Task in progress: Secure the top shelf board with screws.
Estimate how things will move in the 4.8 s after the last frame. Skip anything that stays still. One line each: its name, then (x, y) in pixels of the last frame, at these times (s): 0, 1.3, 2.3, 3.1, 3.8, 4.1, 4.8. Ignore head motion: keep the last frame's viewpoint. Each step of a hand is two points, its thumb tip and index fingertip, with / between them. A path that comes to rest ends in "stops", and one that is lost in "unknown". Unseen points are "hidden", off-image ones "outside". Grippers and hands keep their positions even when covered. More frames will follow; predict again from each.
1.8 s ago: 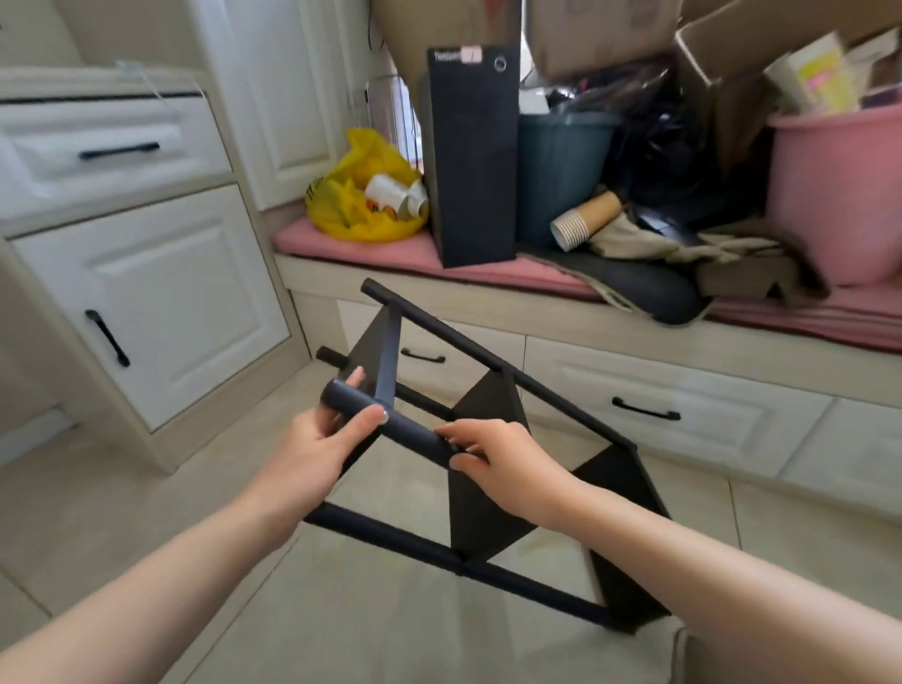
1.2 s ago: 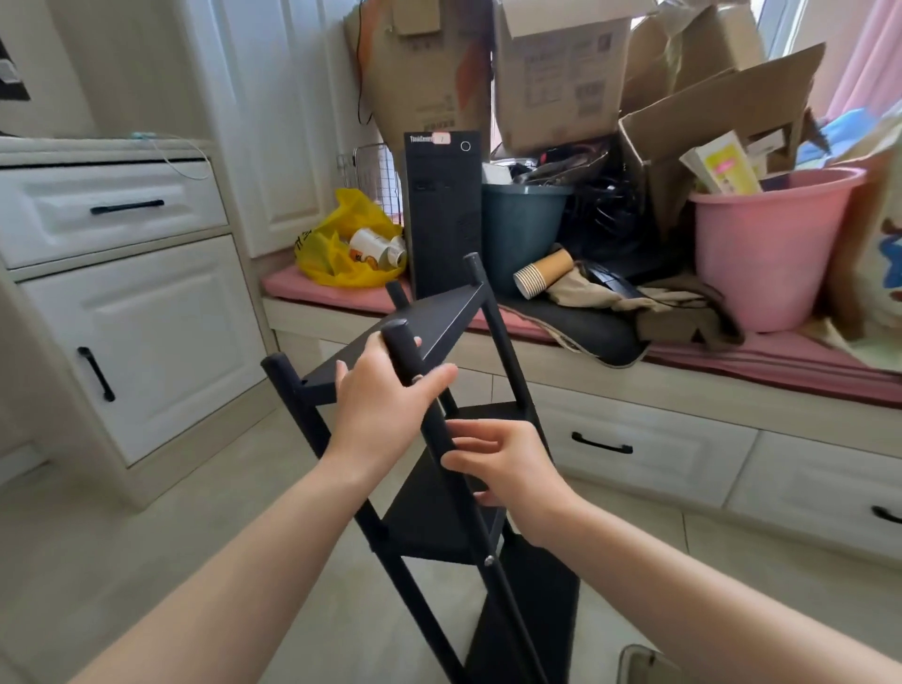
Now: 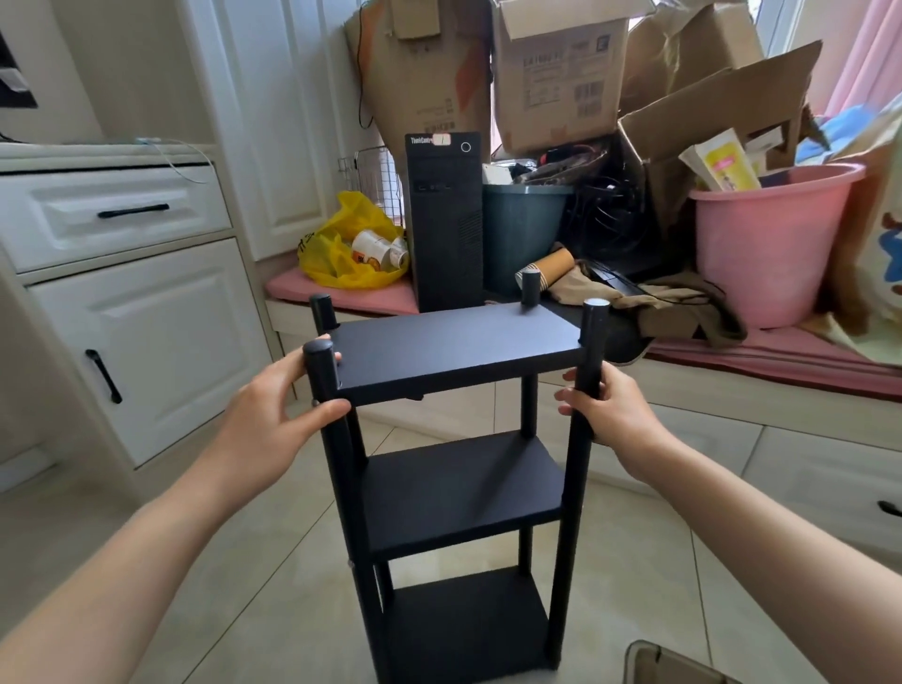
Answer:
black three-tier shelf rack: (454, 487) (494, 496) (522, 501) (520, 492) stops
left hand: (343, 403)/(337, 346) (440, 398)/(449, 396) (602, 425)/(616, 407) (601, 410)/(618, 402) (603, 419)/(613, 414) (604, 420)/(614, 413) (610, 420)/(623, 413)
right hand: (562, 391)/(564, 379) (578, 461)/(575, 449) (593, 475)/(605, 465) (599, 469)/(611, 461) (616, 325)/(598, 366) (619, 334)/(581, 372) (630, 328)/(589, 378)

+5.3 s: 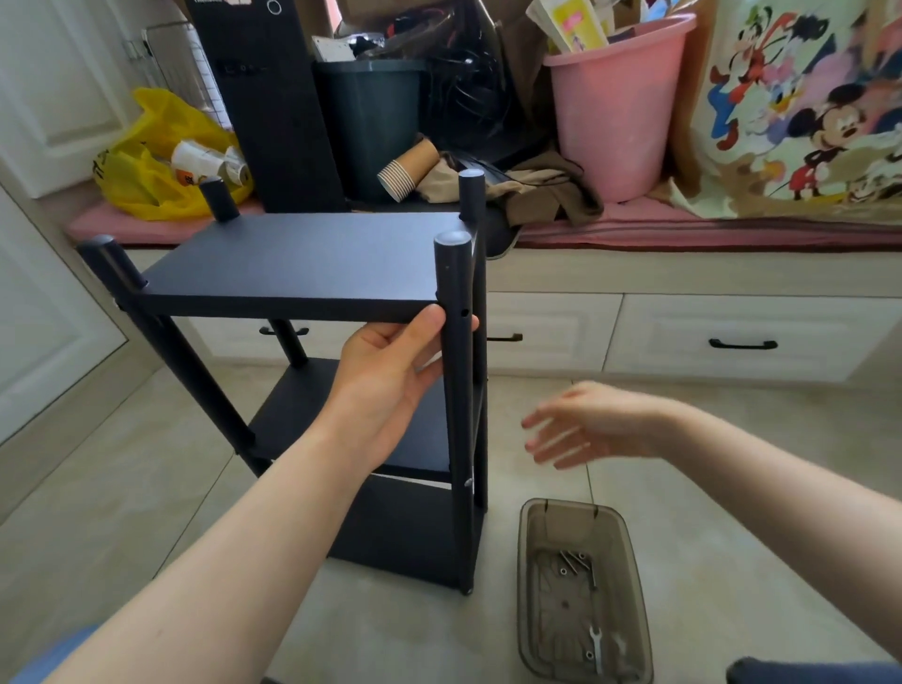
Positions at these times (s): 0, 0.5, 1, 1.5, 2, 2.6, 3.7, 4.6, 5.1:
black three-tier shelf rack: (366, 409) (374, 412) (374, 412) (368, 402) (380, 394) (358, 410) (349, 413) stops
silver screw: hidden hidden hidden hidden hidden hidden (513, 325) (481, 334) (472, 325)
left hand: (440, 312)/(460, 302) (441, 319)/(464, 314) (441, 321)/(467, 318) (439, 320)/(465, 317) (437, 322)/(464, 317) (443, 325)/(465, 320) (439, 319)/(462, 307) stops
right hand: (539, 410)/(529, 427) (522, 548)/(543, 566) (469, 585)/(494, 585) (513, 578)/(516, 560) (520, 585)/(509, 552) (501, 594)/(492, 574) (539, 349)/(531, 338) (481, 359)/(496, 346) (463, 336)/(480, 329)

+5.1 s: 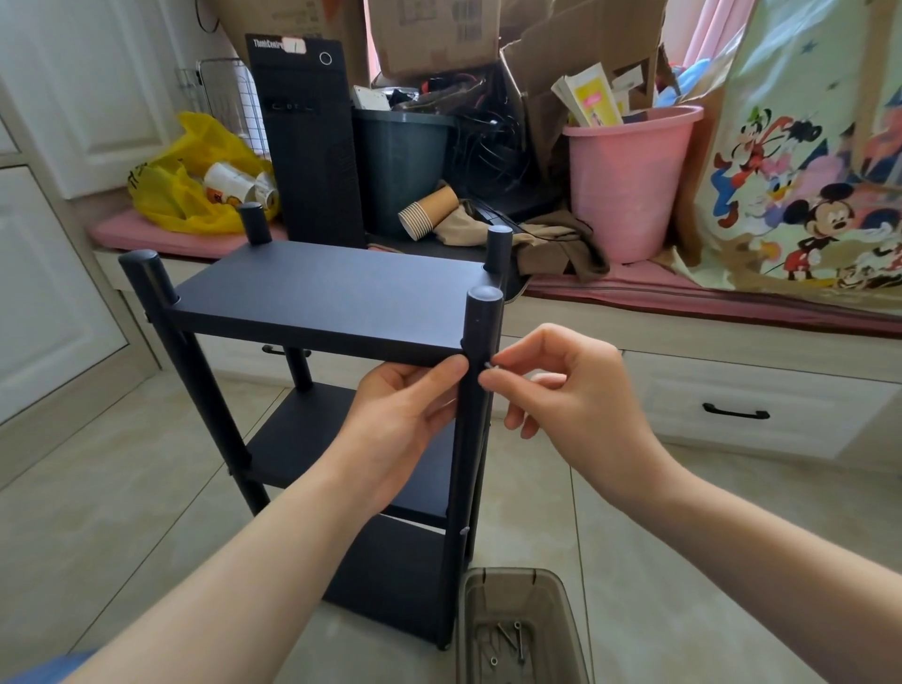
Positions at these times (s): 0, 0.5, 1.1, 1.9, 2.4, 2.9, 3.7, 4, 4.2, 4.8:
black three-tier shelf rack: (359, 444) (359, 445) (359, 444) (366, 442) (367, 438) (368, 447) (411, 430) (420, 428) (422, 425) (403, 436)
left hand: (458, 356)/(479, 345) (458, 356)/(478, 344) (458, 359)/(471, 346) (491, 359)/(461, 318) (491, 355)/(471, 307) (486, 352)/(457, 315) (485, 352)/(459, 327) (481, 353)/(453, 334) (481, 354)/(451, 337) (483, 357)/(458, 324)
right hand: (481, 377)/(499, 371) (477, 376)/(494, 376) (486, 361)/(501, 316) (480, 367)/(467, 347) (476, 317)/(457, 336) (502, 362)/(482, 383) (500, 642)/(499, 641) (492, 657)/(486, 635) (498, 659)/(491, 634) (524, 633)/(513, 641)

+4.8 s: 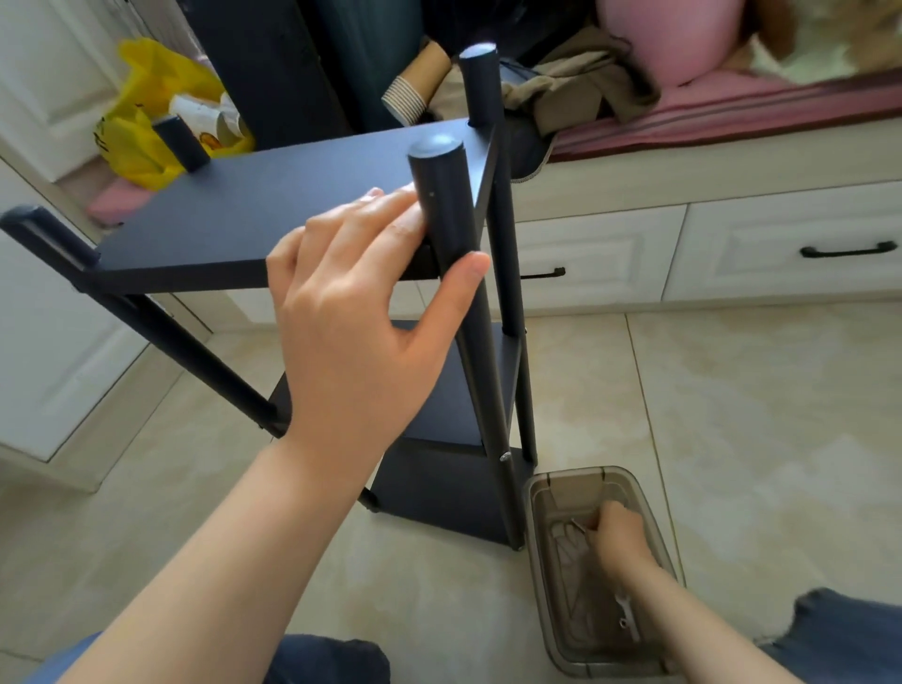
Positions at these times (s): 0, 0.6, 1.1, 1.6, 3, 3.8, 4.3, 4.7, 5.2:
black three-tier shelf rack: (388, 369) (343, 391) (291, 376) (172, 360) (331, 460) (351, 465) (370, 459) (360, 454) (359, 456)
small metal nut: hidden (530, 370) (448, 330) hidden hidden hidden hidden hidden hidden
left hand: (469, 242)/(434, 205) (472, 249)/(430, 202) (351, 211)/(329, 177) (11, 124)/(60, 165) (186, 548)/(198, 539) (228, 552)/(245, 490) (242, 583)/(253, 528) stops
right hand: (600, 527)/(589, 535) (545, 356)/(512, 374) (462, 319)/(437, 356) (264, 254)/(264, 274) (312, 418)/(328, 441) (322, 442)/(351, 457) (287, 485)/(316, 493) (258, 547)/(258, 553) (243, 565)/(245, 570)

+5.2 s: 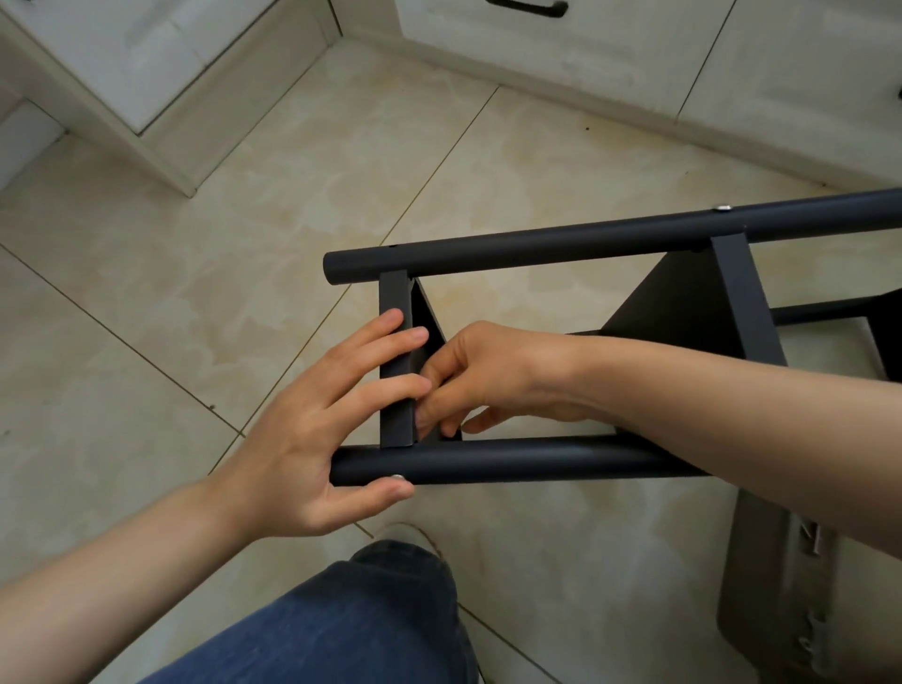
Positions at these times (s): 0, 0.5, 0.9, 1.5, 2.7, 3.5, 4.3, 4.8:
right hand: (405, 415)/(405, 422) (407, 425)/(398, 435) (403, 424)/(407, 442) (407, 433)/(411, 449) (405, 435)/(404, 448) (408, 438)/(411, 447) stops

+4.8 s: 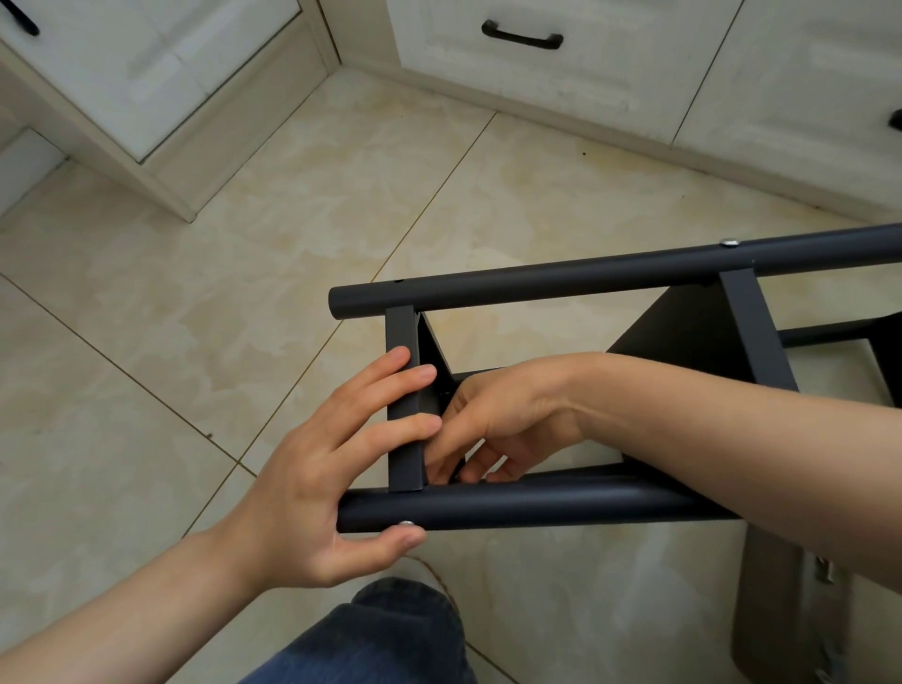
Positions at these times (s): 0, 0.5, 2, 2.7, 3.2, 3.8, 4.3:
black three-tier shelf rack: (693, 386) (693, 385) (707, 377) (745, 392) (804, 371) (868, 81) hidden
silver screw: (406, 523) (406, 524) (410, 510) (428, 425) (443, 351) outside hidden
left hand: (436, 502)/(442, 414) (435, 501)/(441, 413) (432, 499)/(447, 402) (411, 432)/(395, 354) (439, 332)/(414, 250) unknown
right hand: (417, 472)/(424, 485) (421, 473)/(426, 482) (441, 454)/(430, 469) (564, 440)/(528, 406) (704, 357)/(609, 328) outside unknown

